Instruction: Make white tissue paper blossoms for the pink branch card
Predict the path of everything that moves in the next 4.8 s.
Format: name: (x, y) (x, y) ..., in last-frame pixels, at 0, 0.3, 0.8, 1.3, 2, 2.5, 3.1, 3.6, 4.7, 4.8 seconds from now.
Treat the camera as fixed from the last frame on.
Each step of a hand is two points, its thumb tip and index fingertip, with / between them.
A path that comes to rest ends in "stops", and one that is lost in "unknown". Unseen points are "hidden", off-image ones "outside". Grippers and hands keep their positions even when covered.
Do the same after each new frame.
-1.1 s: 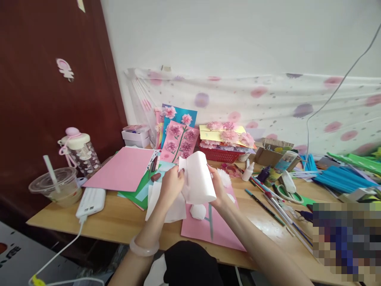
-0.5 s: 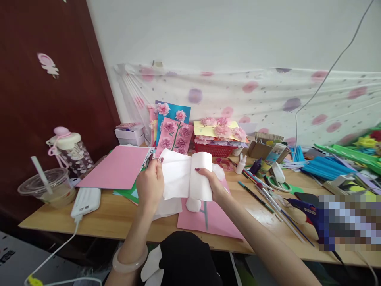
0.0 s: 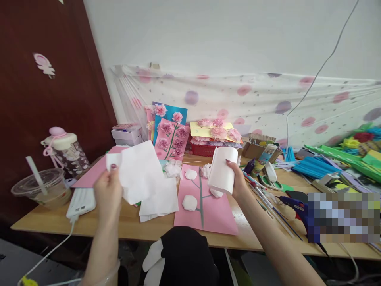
white tissue paper roll: (223, 169) (214, 173) (193, 180) (197, 176) (198, 192) (201, 188) (173, 164) (183, 141) (172, 185) (173, 188)
white tissue sheet: (137, 171) (162, 197) (147, 202) (147, 202) (147, 202) (147, 202) (147, 202) hidden hidden hidden
white tissue sheet: hidden hidden hidden hidden (163, 189) (167, 192) (139, 173) (138, 194) (154, 209) (154, 209)
left hand: (116, 168)/(121, 180) (147, 184)/(148, 188) (183, 169)/(180, 171) (176, 168)/(179, 174) (157, 160)/(153, 161) (150, 172)/(147, 185) (123, 157)/(121, 171) (120, 175)/(124, 186) (155, 168)/(153, 178) (150, 164)/(148, 174)
right hand: (224, 161)/(218, 161) (219, 161)/(208, 161) (198, 170)/(192, 169) (202, 167)/(192, 168) (199, 184)/(192, 179) (200, 180)/(195, 178) (168, 159)/(167, 157) (181, 135)/(183, 134) (179, 166)/(165, 176) (179, 170)/(168, 177)

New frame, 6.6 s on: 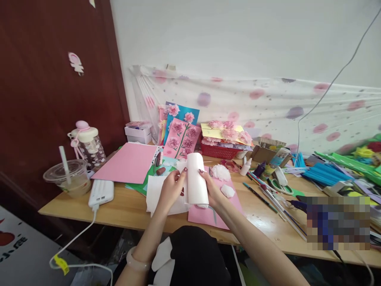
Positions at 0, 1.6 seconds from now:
white tissue paper roll: (197, 180) (167, 135)
left hand: (185, 170)/(184, 176) (155, 186)/(158, 186)
right hand: (197, 170)/(190, 172) (169, 135)/(176, 122)

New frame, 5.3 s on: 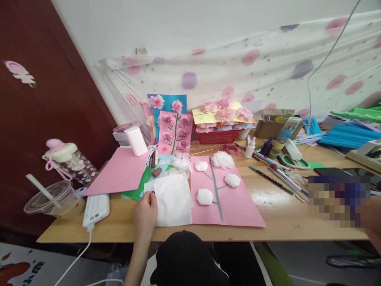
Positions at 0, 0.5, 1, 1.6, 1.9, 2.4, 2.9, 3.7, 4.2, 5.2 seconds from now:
white tissue sheet: (171, 199) (170, 199) (168, 201) (169, 203) (169, 204) (161, 199) (151, 203) (151, 214) (159, 223) (161, 221)
stack of white tissue sheets: (171, 202) (171, 202) (171, 202) (171, 202) (171, 202) (162, 200) (152, 203) (152, 214) (158, 221) (160, 220)
white tissue scraps: (180, 164) (180, 164) (180, 164) (180, 164) (180, 164) (180, 164) (180, 164) (180, 164) (173, 166) (179, 162)
left hand: (152, 195)/(155, 196) (151, 193)/(153, 195) (156, 195)/(153, 195) (154, 199)/(153, 203) (155, 201)/(154, 201) (143, 195)/(142, 197) (133, 196)/(132, 196) (144, 203)/(134, 202) (143, 203)/(142, 196) (142, 205)/(143, 201)

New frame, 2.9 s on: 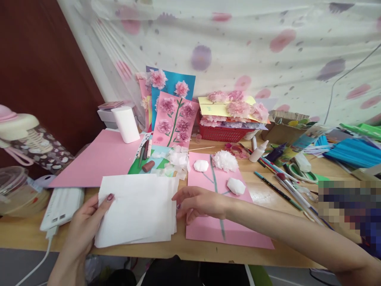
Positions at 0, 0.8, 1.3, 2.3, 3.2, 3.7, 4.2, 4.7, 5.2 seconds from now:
white tissue sheet: (137, 208) (137, 223) (146, 230) (148, 227) (151, 222) (147, 206) (142, 207) (149, 223) (212, 190)
stack of white tissue sheets: (139, 211) (138, 227) (146, 232) (148, 229) (151, 226) (153, 210) (144, 208) stops
white tissue scraps: (177, 161) (177, 161) (169, 162) (176, 157) stops
left hand: (115, 197)/(115, 194) (128, 206)/(116, 203) (128, 205)/(128, 195) (126, 207)/(127, 200) (139, 209)/(129, 212) (132, 186)/(128, 175) (146, 185)/(146, 181) (165, 193)/(159, 185) (207, 191)/(204, 182)
right hand: (182, 211)/(175, 202) (160, 247)/(140, 229) (162, 184)/(147, 177) (165, 170)/(162, 174) (164, 206)/(172, 191) (183, 176)/(181, 175) (225, 199)/(220, 200) (225, 221)/(215, 194) (229, 202)/(221, 201)

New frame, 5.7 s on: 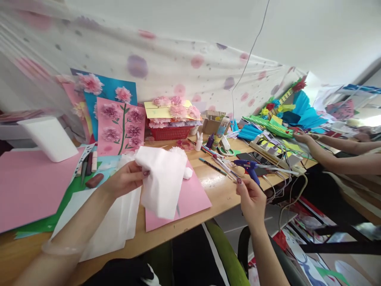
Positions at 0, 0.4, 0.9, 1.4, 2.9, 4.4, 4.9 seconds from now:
white tissue sheet: (162, 180) (174, 180) (176, 190) (179, 182) (176, 189) (170, 191) (169, 192)
left hand: (148, 175)/(151, 169) (166, 176)/(167, 174) (164, 177)/(167, 173) (160, 170)/(158, 168) (171, 178)/(167, 181) (167, 174)/(162, 177) (166, 173)/(167, 171)
right hand: (237, 181)/(235, 183) (184, 180)/(181, 177) (190, 187)/(187, 184) (197, 189)/(189, 185) (186, 179)/(189, 163) (179, 176)/(179, 174) (180, 176)/(180, 175)

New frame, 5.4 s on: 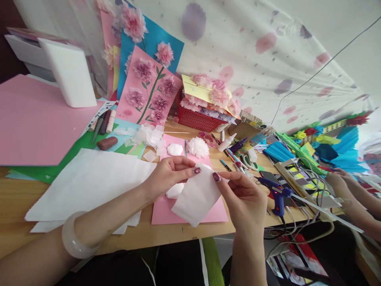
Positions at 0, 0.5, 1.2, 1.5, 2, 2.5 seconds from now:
white tissue sheet: (197, 195) (192, 179) (195, 171) (194, 168) (197, 171) (203, 180)
left hand: (201, 170)/(196, 167) (187, 153)/(179, 155) (193, 161)/(183, 149) (189, 163)/(178, 154) (192, 168)/(195, 156) (201, 178)/(201, 162)
right hand: (217, 178)/(219, 176) (208, 164)/(203, 165) (209, 163)/(202, 171) (197, 174)/(195, 172) (208, 171)/(200, 174) (218, 168)/(209, 180)

